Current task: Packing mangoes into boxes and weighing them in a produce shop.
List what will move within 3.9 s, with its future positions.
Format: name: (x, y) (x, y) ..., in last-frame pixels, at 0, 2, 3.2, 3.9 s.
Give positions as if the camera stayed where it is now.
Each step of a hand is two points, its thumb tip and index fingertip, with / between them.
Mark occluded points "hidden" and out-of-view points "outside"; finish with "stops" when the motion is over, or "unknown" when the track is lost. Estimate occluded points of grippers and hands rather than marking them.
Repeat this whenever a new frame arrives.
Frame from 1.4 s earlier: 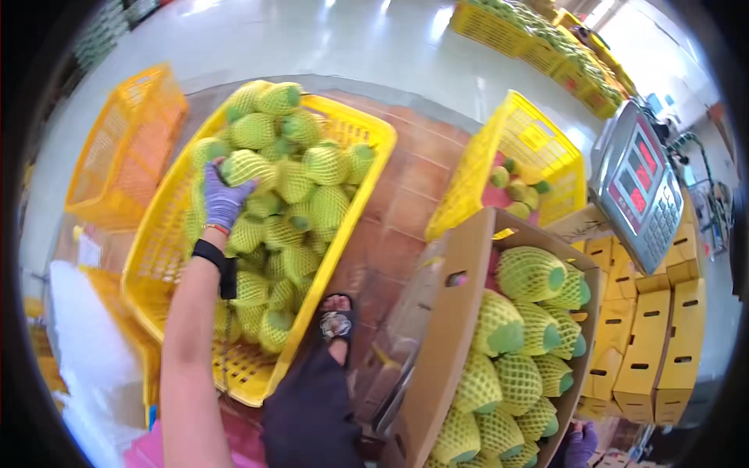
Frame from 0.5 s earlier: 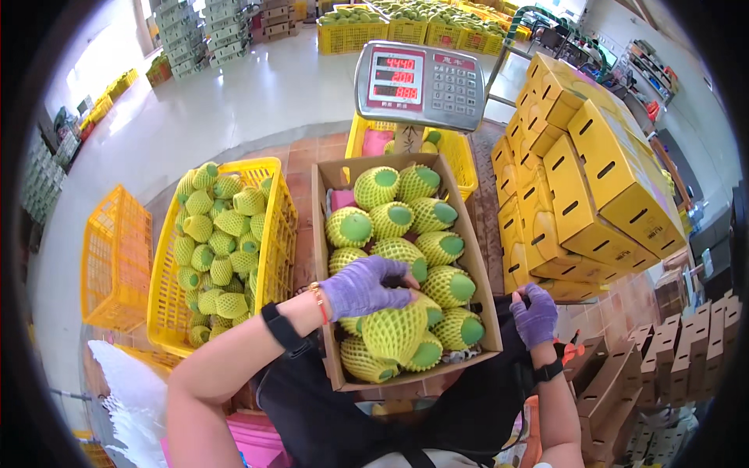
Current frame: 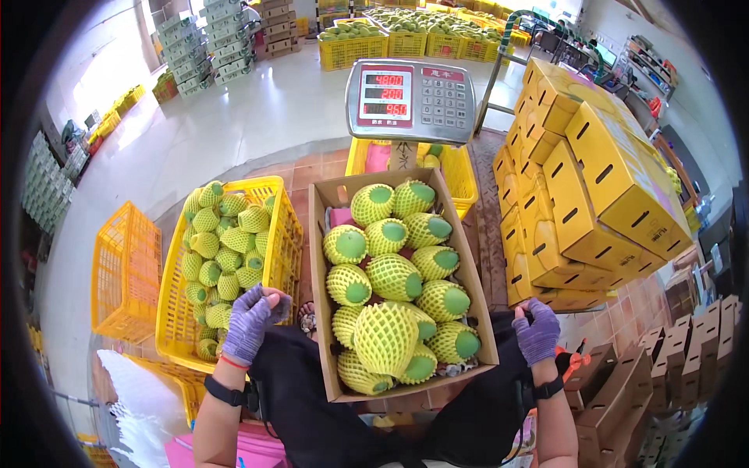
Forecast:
green mango in yellow foam net: (385, 337) (388, 322) (336, 200) (345, 203)
left hand: (278, 296)/(283, 296) (348, 287)/(350, 291) (307, 217)/(287, 193) (338, 220)/(339, 184)
right hand: (519, 309)/(524, 310) (400, 307)/(374, 300) (337, 215)/(341, 181) (372, 214)/(364, 193)

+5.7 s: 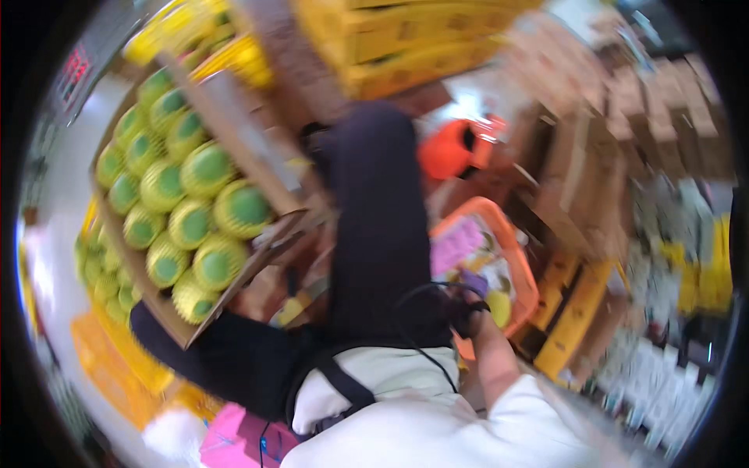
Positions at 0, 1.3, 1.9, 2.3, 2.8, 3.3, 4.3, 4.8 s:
pink paper sheet: hidden (113, 460) (151, 202) (167, 252) stops
printed mango leaflet: hidden (472, 178) (234, 144) (186, 155) (196, 150) (201, 143) (188, 145) (191, 145)
right hand: (458, 287)/(456, 289) (496, 159)/(493, 154) (425, 148)/(403, 111) (226, 111)/(225, 107) (237, 96)/(244, 89) (239, 91)/(242, 82) (201, 123)/(204, 109) (204, 123)/(207, 106)

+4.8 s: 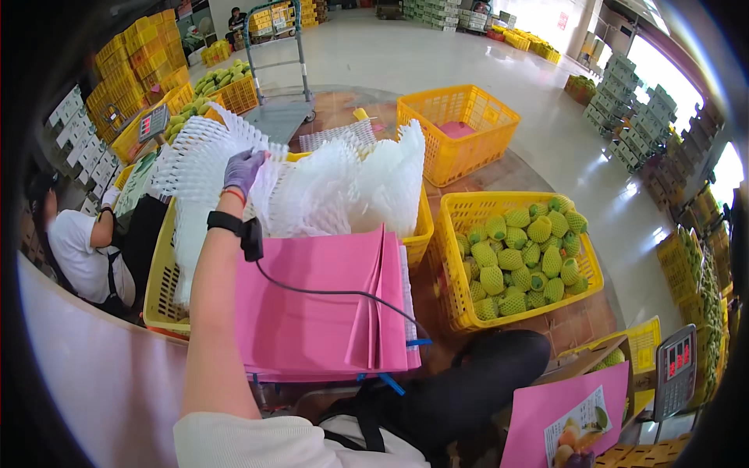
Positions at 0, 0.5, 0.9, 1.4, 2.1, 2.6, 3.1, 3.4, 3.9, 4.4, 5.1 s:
white foam net sheet: (217, 164) (522, 130) (625, 370) (584, 403) (609, 423) (589, 416) (574, 428) (580, 426) (578, 448) (564, 401) (570, 423)
left hand: (265, 149)/(264, 151) (543, 217)/(539, 200) (569, 413)/(580, 407) (549, 429)/(566, 424) (552, 414)/(570, 398) (527, 389)/(537, 379) (506, 428)/(504, 418) (496, 442)/(484, 446) (553, 449)/(598, 434) (551, 401)/(586, 410) (546, 438)/(581, 425)
right hand: (580, 432)/(585, 435) (572, 442)/(583, 443) outside (578, 460)/(585, 457) outside/(582, 466) (562, 467)/(578, 462) outside outside/(568, 467) outside outside unknown

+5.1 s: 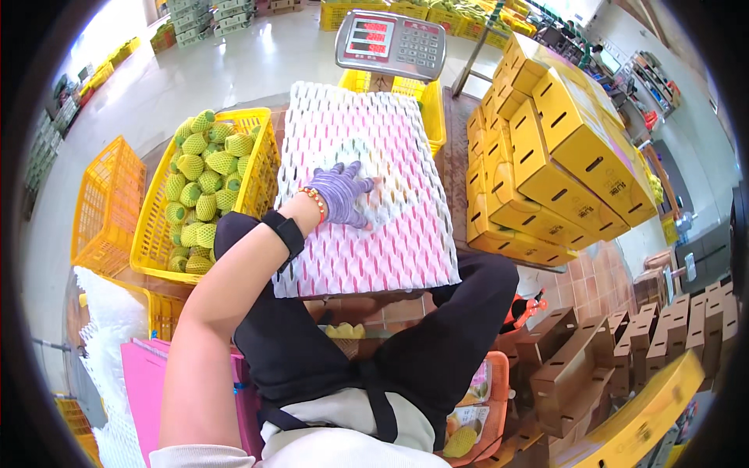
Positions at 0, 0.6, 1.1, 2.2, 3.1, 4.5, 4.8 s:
white foam net sheet: (363, 193) (302, 170) (302, 170) (302, 170) (302, 170) hidden hidden
yellow mango box lid: (532, 408) (458, 144) (381, 159) (374, 180) (386, 191) (364, 183) (363, 186)
left hand: (364, 229)/(374, 179) (310, 162)/(367, 157) (295, 158)/(307, 172) (292, 184)/(317, 186) (304, 195)/(299, 183) (282, 170)/(302, 177) (267, 186)/(267, 176)

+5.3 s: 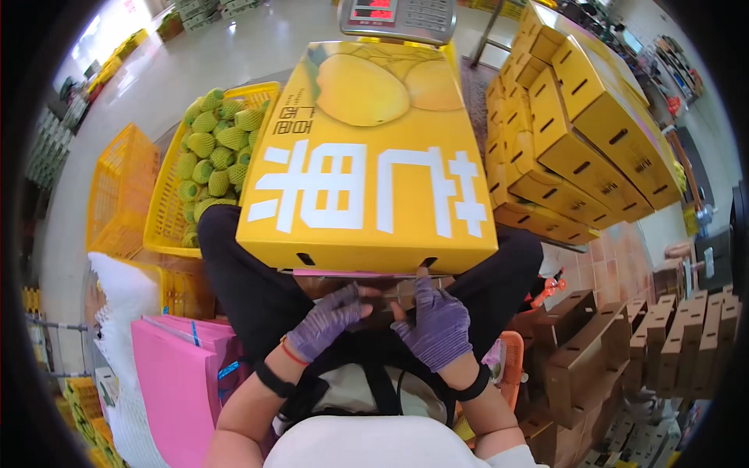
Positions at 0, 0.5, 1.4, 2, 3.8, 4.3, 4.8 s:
yellow mango box lid: (369, 152) (368, 163) (370, 136) (372, 168) (375, 166) (367, 162) (367, 162)
pink label sticker: hidden hidden hidden hidden (512, 342) (484, 349) (469, 351)
left hand: (368, 307)/(375, 295) (370, 288)/(371, 273) (320, 249)/(295, 196) (330, 96)/(328, 66) unknown
right hand: (404, 303)/(421, 266) (408, 312)/(422, 291) (436, 260)/(458, 220) (417, 122)/(430, 86) (388, 267)/(396, 220) (504, 294)/(518, 282) (475, 361)/(469, 368)

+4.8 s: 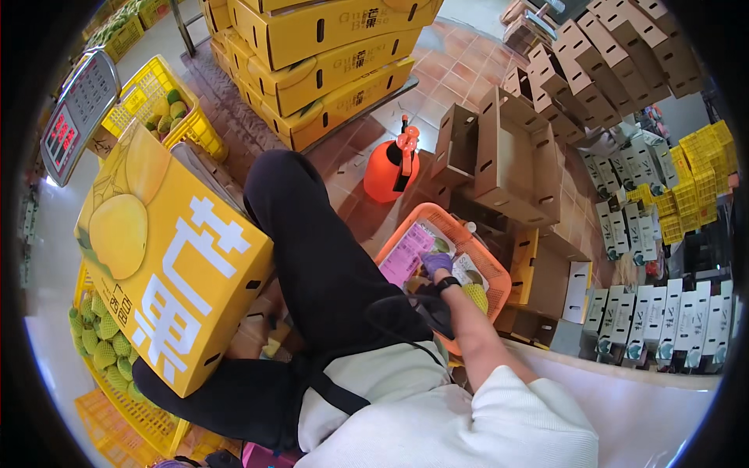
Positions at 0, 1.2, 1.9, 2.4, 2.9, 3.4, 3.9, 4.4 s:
pink label sticker: (406, 255) (149, 403) (177, 382) (190, 370) (179, 379) (156, 346) (188, 358) (157, 154)
right hand: (421, 254)/(424, 262) (175, 336)/(166, 322) (201, 319)/(204, 316) (207, 315)/(211, 314) (197, 297)/(208, 299) (210, 293)/(199, 288) (215, 292)/(214, 277) (163, 125)/(163, 117)

